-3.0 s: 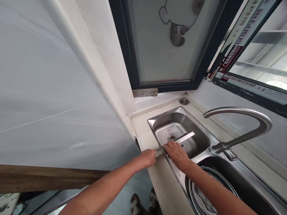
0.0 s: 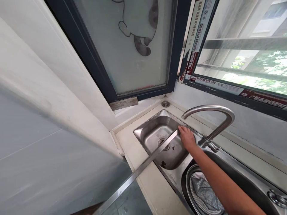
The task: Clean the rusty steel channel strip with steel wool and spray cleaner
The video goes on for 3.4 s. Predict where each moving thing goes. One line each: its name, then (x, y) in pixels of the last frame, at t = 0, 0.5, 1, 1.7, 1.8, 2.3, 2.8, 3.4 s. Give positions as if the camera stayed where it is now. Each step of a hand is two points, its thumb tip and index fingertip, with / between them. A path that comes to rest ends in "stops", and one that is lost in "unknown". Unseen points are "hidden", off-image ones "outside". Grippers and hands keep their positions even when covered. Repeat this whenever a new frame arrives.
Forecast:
long steel channel strip: hidden (133, 180) (131, 185) (134, 179) (134, 181) (123, 194) (109, 197) (80, 214)
small steel wool pad: (179, 130) (170, 139) (160, 143) hidden hidden hidden hidden (133, 178)
right hand: (181, 135)/(176, 129) (171, 148)/(165, 140) (165, 150)/(157, 141) (173, 129)/(169, 123) (173, 129)/(169, 123) (145, 181)/(133, 173) (121, 195)/(116, 189) (137, 180)/(132, 180)

